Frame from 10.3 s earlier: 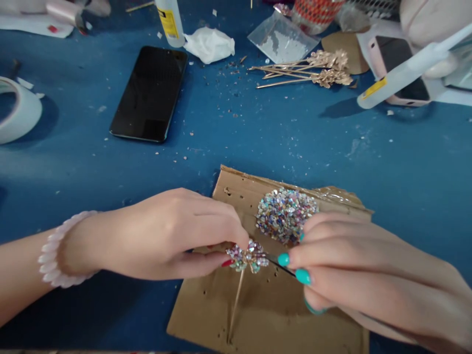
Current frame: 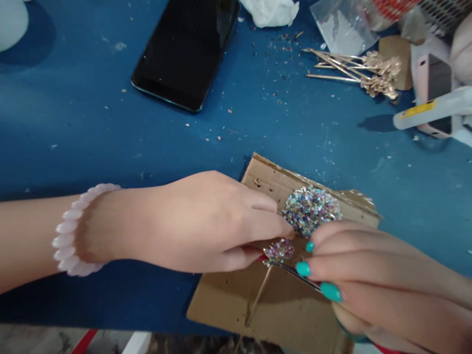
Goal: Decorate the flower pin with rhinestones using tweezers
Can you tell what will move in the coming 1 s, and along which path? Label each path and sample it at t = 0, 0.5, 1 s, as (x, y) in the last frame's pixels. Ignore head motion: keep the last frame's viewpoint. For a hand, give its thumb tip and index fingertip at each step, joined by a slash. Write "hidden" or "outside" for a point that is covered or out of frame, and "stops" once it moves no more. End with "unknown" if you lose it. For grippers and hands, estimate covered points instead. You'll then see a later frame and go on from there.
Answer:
right hand: (332, 294)/(311, 292) (333, 297)/(321, 297) (328, 282)/(319, 298)

